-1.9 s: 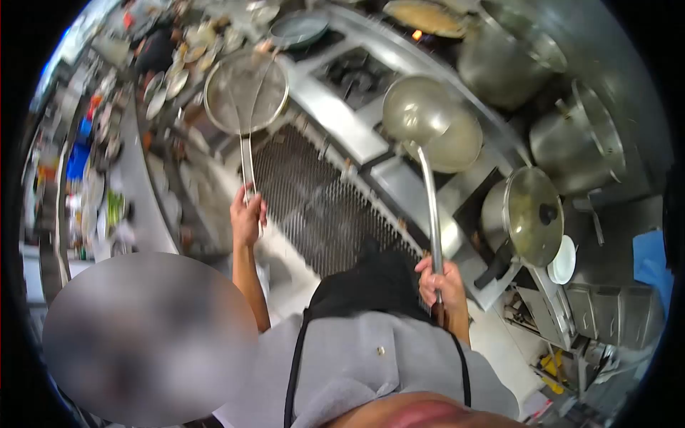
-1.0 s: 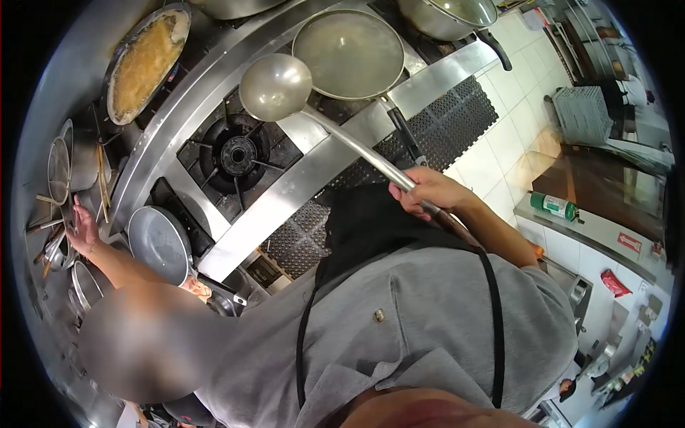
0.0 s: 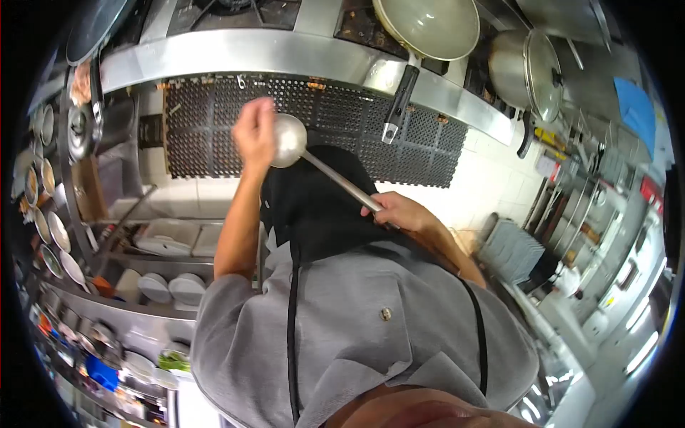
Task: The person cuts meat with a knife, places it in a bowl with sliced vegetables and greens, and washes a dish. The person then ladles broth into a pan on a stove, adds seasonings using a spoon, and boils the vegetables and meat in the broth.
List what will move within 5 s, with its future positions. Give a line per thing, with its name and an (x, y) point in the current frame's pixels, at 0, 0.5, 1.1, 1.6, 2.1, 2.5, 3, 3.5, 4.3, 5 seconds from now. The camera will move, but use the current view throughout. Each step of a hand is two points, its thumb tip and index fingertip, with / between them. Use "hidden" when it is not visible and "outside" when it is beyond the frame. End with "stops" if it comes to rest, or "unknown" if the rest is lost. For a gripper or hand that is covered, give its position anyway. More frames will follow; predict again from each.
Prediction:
long steel ladle with wooden handle: (326, 171) (387, 176) (247, 167) (102, 260) (56, 266) (50, 251) stops
small metal seasoning spoon: hidden hidden hidden hidden (46, 172) (38, 181) (43, 172) (40, 178) (33, 186) (31, 189)
left hand: (261, 99)/(268, 100) (307, 80)/(320, 75) (256, 179)/(249, 159) (107, 264)/(103, 261) (66, 325)/(70, 315) (59, 320)/(61, 304) stops
right hand: (376, 222)/(367, 217) (405, 218)/(407, 220) (262, 178)/(274, 191) (54, 175)/(57, 176) (38, 166)/(42, 160) (33, 178)/(36, 174) (37, 161)/(41, 163) (36, 173)/(40, 171) (29, 177)/(32, 177) unknown

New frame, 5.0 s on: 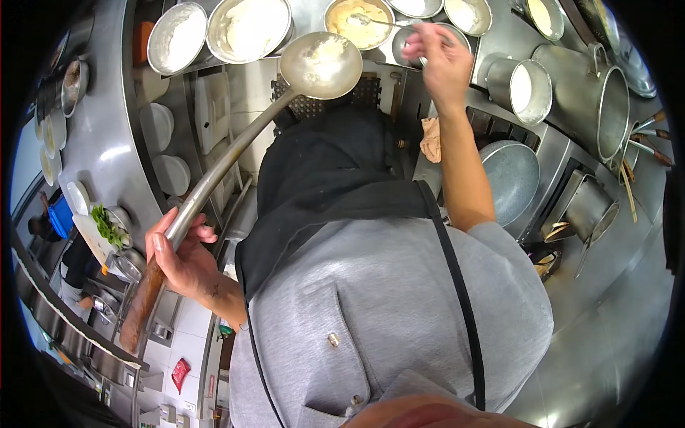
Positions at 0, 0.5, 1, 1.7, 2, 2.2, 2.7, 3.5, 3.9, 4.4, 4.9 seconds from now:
long steel ladle with wooden handle: (249, 134) (245, 144) (268, 115) (291, 70) (304, 52) (293, 56) (284, 52) (275, 64) (312, 42) (306, 68) (309, 70)
small metal seasoning spoon: (383, 22) (381, 34) (437, 11) (450, 15) (443, 2) outside (448, 19) (430, 11) (494, 36) (455, 75) (474, 77)
left hand: (151, 239)/(169, 209) (156, 248)/(170, 217) (148, 234)/(169, 196) (142, 181)/(172, 145) (156, 134)/(187, 106) (144, 153)/(176, 121) (134, 150)/(168, 117) (133, 179)/(159, 142) (144, 132)/(182, 97) (139, 159)/(172, 122) (150, 147)/(184, 116)
right hand: (422, 29)/(411, 29) (405, 31)/(395, 35) (469, 24)/(456, 20) (484, 30)/(472, 28) (461, 8)/(451, 5) (440, 5)/(430, 4) (473, 30)/(462, 27) (457, 16)/(447, 16) (512, 44)/(500, 39) (472, 77)/(463, 78) (497, 95)/(487, 89)

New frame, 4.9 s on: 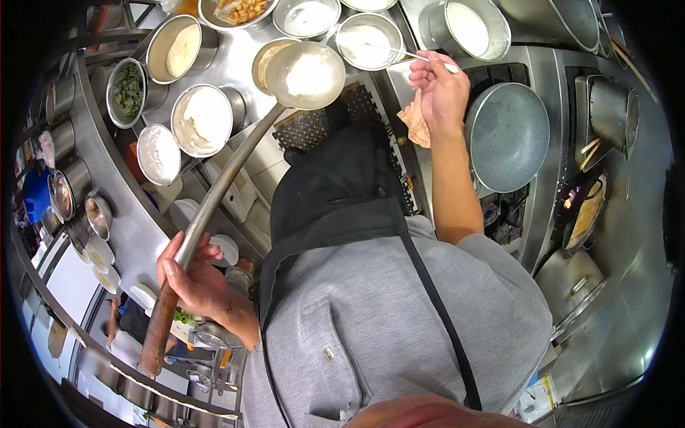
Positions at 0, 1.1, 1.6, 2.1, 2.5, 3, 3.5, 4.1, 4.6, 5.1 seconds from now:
long steel ladle with wooden handle: (242, 152) (259, 151) (244, 158) (301, 186) (464, 345) (459, 336) hidden hidden hidden (464, 323)
red long-nosed gas lighter: hidden hidden hidden hidden hidden hidden hidden outside (238, 419) (356, 335)
left hand: (162, 264)/(176, 232) (168, 261)/(182, 227) (170, 274)/(179, 244) (206, 266)/(218, 227) (411, 345)/(434, 340) (402, 283)/(397, 278) (391, 286)/(384, 282) outside (250, 420)/(245, 416) (354, 352)/(354, 346)
right hand: (433, 54)/(421, 54) (425, 56)/(415, 55) (425, 56)/(415, 56) (422, 148)/(424, 145) (439, 344)/(435, 336) (448, 340)/(447, 340) (455, 344)/(454, 337) (467, 304)/(475, 297) (382, 373)/(383, 369) (353, 349)/(359, 342)

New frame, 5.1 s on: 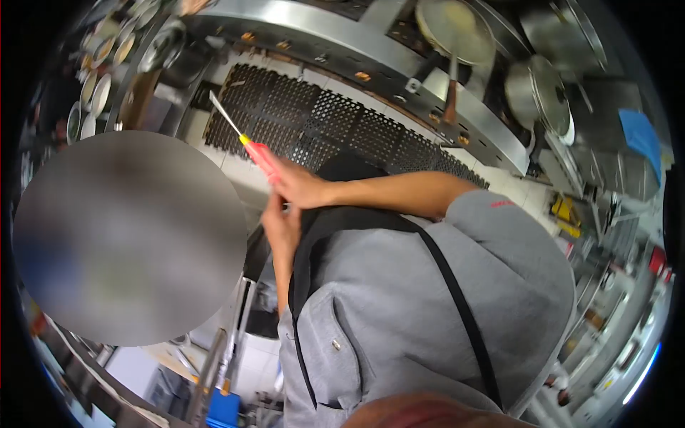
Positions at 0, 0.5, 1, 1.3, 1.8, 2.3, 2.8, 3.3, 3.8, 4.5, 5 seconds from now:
red long-nosed gas lighter: (255, 154) (470, 105) (472, 85) (406, 154) outside outside outside stops
bunch of leafy greens: (118, 281) (118, 281) (118, 281) (118, 281) (118, 281) (118, 281) (118, 281) (114, 278) (104, 304) outside (443, 23)
left hand: (295, 202)/(288, 193) (320, 186)/(317, 182) (334, 207)/(332, 206) (371, 192)/(360, 187) outside/(256, 427) outside (143, 389)/(137, 400) (119, 276)/(109, 281) (98, 299)/(101, 300) (449, 3)/outside (474, 5)/outside
right hand: (274, 188)/(266, 160) (468, 122)/(468, 106) (472, 99)/(471, 89) (410, 175)/(405, 152) (362, 197)/(343, 184) (309, 186)/(298, 174) (262, 178)/(254, 169) (282, 161)/(277, 151) (292, 156)/(289, 144) (403, 193)/(407, 188) (432, 196)/(436, 190)

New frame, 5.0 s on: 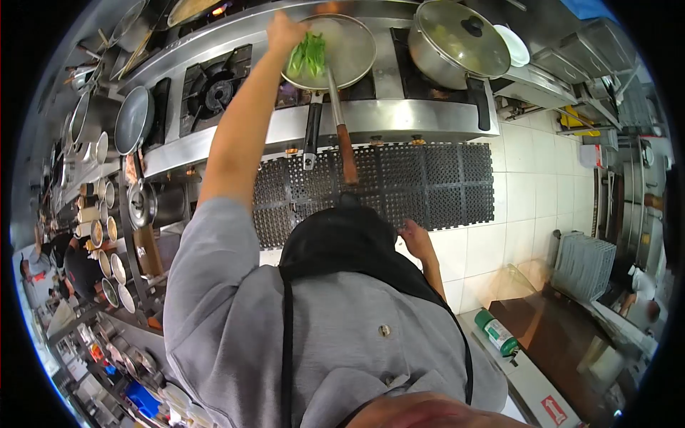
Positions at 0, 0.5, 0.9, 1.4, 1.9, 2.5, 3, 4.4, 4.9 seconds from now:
long steel ladle with wooden handle: (334, 96) (334, 98) (333, 92) (358, 77) (354, 89) (317, 90) (313, 102) (382, 122) (336, 87)
white fish ball: hidden hidden hidden hidden hidden (199, 383) (199, 383) hidden (291, 92)
left hand: (306, 24)/(283, 14) (212, 226)/(208, 224) (209, 248)/(208, 246) (206, 240)/(207, 239) (194, 290)/(191, 289) (202, 384)/(200, 388) (198, 383)/(198, 386) (223, 148)/(213, 139) (209, 387)/(212, 394)
right hand: (400, 231)/(404, 221) (341, 134)/(332, 136) (335, 140)/(336, 133) (357, 153)/(362, 143) (356, 154)/(357, 140) (323, 159)/(326, 152) (308, 172)/(315, 155) (387, 178)/(390, 156) (341, 170)/(343, 144)

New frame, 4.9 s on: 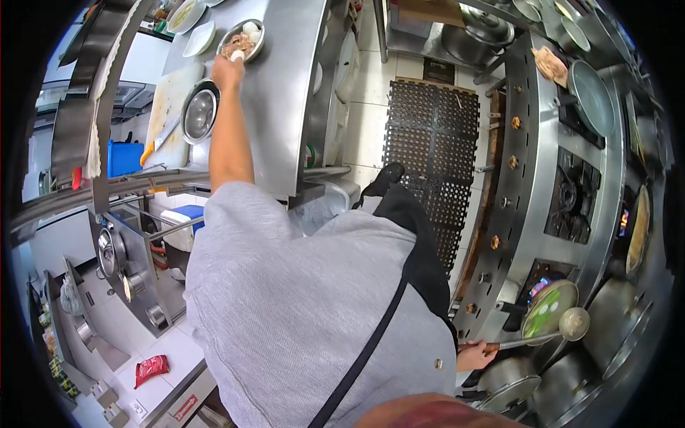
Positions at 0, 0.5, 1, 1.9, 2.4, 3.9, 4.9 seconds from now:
long steel ladle with wooden handle: (528, 341) (528, 331) (527, 325) (517, 331) (521, 348) (516, 352) (520, 342)
white food slices: (253, 31) (253, 31) (254, 29) (250, 28) hidden (256, 54) (233, 45)
left hand: (240, 56)/(227, 57) (241, 53)/(223, 53) (252, 32)/(253, 20) (252, 33)/(247, 25) (261, 25)/(261, 23) (275, 56)/(263, 53) (232, 48)/(234, 36)
right hand: (484, 341)/(497, 343) (488, 326)/(497, 330) (484, 324)/(493, 327) (480, 328)/(481, 331) (477, 345)/(485, 348) (469, 354)/(481, 355) (479, 343)/(486, 344)

